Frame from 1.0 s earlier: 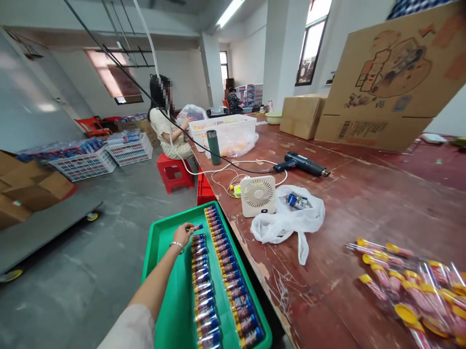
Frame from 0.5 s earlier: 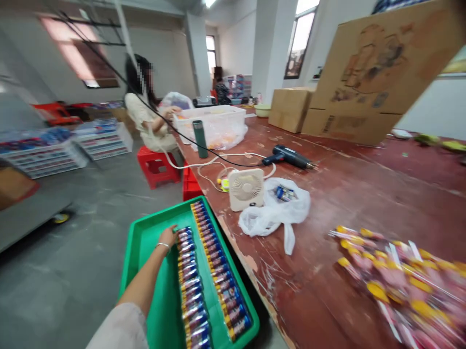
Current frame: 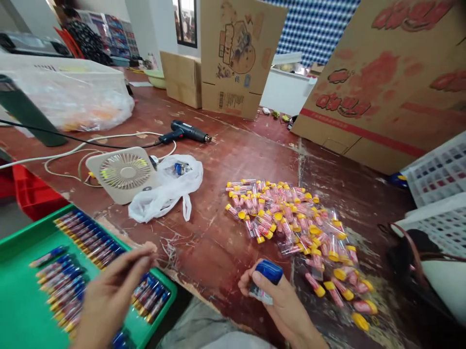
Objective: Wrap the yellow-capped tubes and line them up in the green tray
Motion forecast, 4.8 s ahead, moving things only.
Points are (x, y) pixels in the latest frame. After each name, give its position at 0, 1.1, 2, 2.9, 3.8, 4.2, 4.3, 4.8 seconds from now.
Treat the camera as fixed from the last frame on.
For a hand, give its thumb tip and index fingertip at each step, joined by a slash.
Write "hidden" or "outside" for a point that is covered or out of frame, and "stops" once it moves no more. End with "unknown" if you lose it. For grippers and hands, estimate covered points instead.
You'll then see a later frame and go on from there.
stack of blue wrapper sleeves: (267, 277) (296, 280) (316, 274) (306, 268) (276, 274) (279, 268) (277, 269) (272, 271)
yellow-capped tube: hidden hidden (272, 218) (267, 279) (256, 271) (254, 272) (253, 270) (249, 268)
blue wrapper sleeve: hidden (283, 279) (295, 268) (283, 262) (261, 258) (261, 260) (259, 260) (256, 258)
right hand: (256, 272)/(253, 271) (288, 275)/(284, 278) (303, 269)/(309, 282) (292, 257)/(296, 273) (257, 273)/(256, 273) (261, 264)/(254, 260) (258, 265)/(251, 261) (252, 266)/(249, 271)

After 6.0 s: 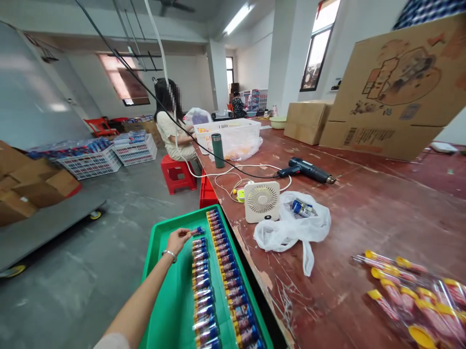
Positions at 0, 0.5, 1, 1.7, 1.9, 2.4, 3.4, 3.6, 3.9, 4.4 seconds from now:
yellow-capped tube: (197, 232) (202, 234) (207, 235) stops
left hand: (192, 227)/(192, 225) (205, 232)/(202, 228) (311, 340)/(302, 320) outside outside outside outside outside outside outside

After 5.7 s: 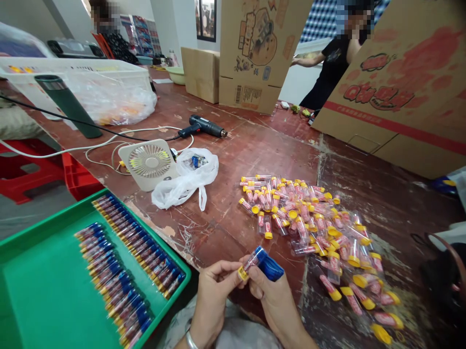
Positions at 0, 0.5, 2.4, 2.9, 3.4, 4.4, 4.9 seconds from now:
stack of blue wrapper sleeves: (272, 269) (270, 266) hidden hidden (267, 265) (330, 274) (325, 267)
yellow-capped tube: (249, 265) (250, 263) (89, 227) (87, 225) (85, 222) stops
yellow-capped tube: hidden hidden hidden hidden (266, 224) (275, 220) (272, 271)
blue wrapper sleeve: (257, 257) (256, 255) (69, 223) hidden hidden hidden hidden
left hand: (248, 271)/(245, 270) (247, 267)/(244, 269) (55, 222)/(54, 221) unknown

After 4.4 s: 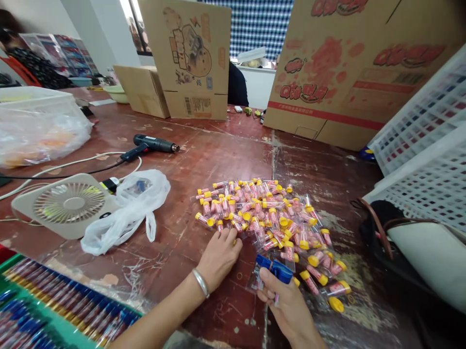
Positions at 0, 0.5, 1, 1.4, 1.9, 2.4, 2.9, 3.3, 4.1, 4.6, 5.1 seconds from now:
stack of blue wrapper sleeves: (277, 271) (271, 267) (255, 272) (242, 280) (232, 277) (221, 283) (221, 282) hidden hidden (214, 283) (247, 279)
yellow-capped tube: (229, 230) (219, 291) (212, 301) (209, 296) (207, 288) (203, 284) (204, 282) (153, 300) outside outside outside
blue wrapper sleeve: (260, 269) (254, 265) (234, 274) (221, 273) (214, 273) (206, 273) (205, 273) (150, 288) outside hidden hidden
left hand: (236, 246)/(241, 245) (220, 300)/(221, 284) (213, 314)/(214, 296) (207, 313)/(208, 293) (201, 309)/(207, 282) (193, 294)/(197, 288) (190, 292)/(194, 291) (114, 330)/(134, 307) outside (194, 317)/(191, 310) (232, 290)/(229, 302)
right hand: (262, 270)/(273, 280) (255, 260)/(265, 275) (236, 270)/(246, 283) (216, 286)/(224, 286) (213, 282)/(213, 271) (199, 286)/(199, 279) (197, 286)/(199, 281) unknown

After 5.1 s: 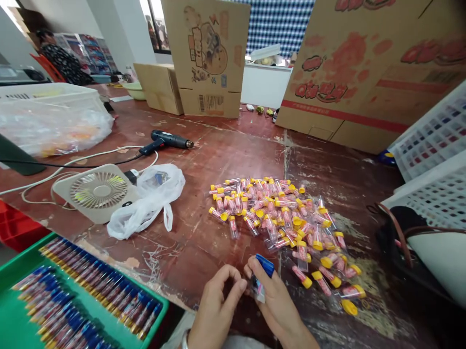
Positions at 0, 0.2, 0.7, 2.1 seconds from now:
stack of blue wrapper sleeves: (262, 271) (267, 270) (278, 266) (265, 270)
yellow-capped tube: (233, 227) (233, 227) (233, 227) (234, 287)
left hand: (247, 281)/(244, 292) (256, 280)/(252, 288) (238, 242)/(243, 238) (241, 295)/(238, 278)
right hand: (253, 260)/(251, 267) (259, 260)/(253, 264) (265, 263)/(271, 272) (243, 267)/(247, 275)

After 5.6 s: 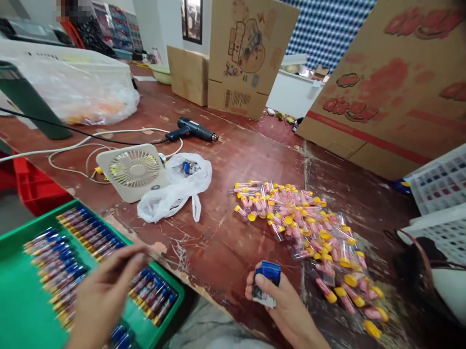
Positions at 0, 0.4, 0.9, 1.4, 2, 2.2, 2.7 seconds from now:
stack of blue wrapper sleeves: (267, 280) (298, 283) (307, 285) (305, 275) (318, 269) (316, 268) (302, 269)
yellow-capped tube: (244, 212) (244, 212) (244, 212) (244, 212) (247, 219) (244, 249) (255, 280)
left hand: (165, 266)/(166, 256) (286, 299)/(278, 298) (292, 286)/(291, 302) (280, 267)/(277, 280) (251, 225)/(249, 220) (254, 255)/(245, 246) (264, 288)/(256, 276)
right hand: (258, 274)/(257, 270) (286, 280)/(283, 280) (299, 282)/(292, 279) (291, 270)/(288, 278) (304, 263)/(308, 279) (301, 261)/(305, 278) (288, 261)/(293, 278)

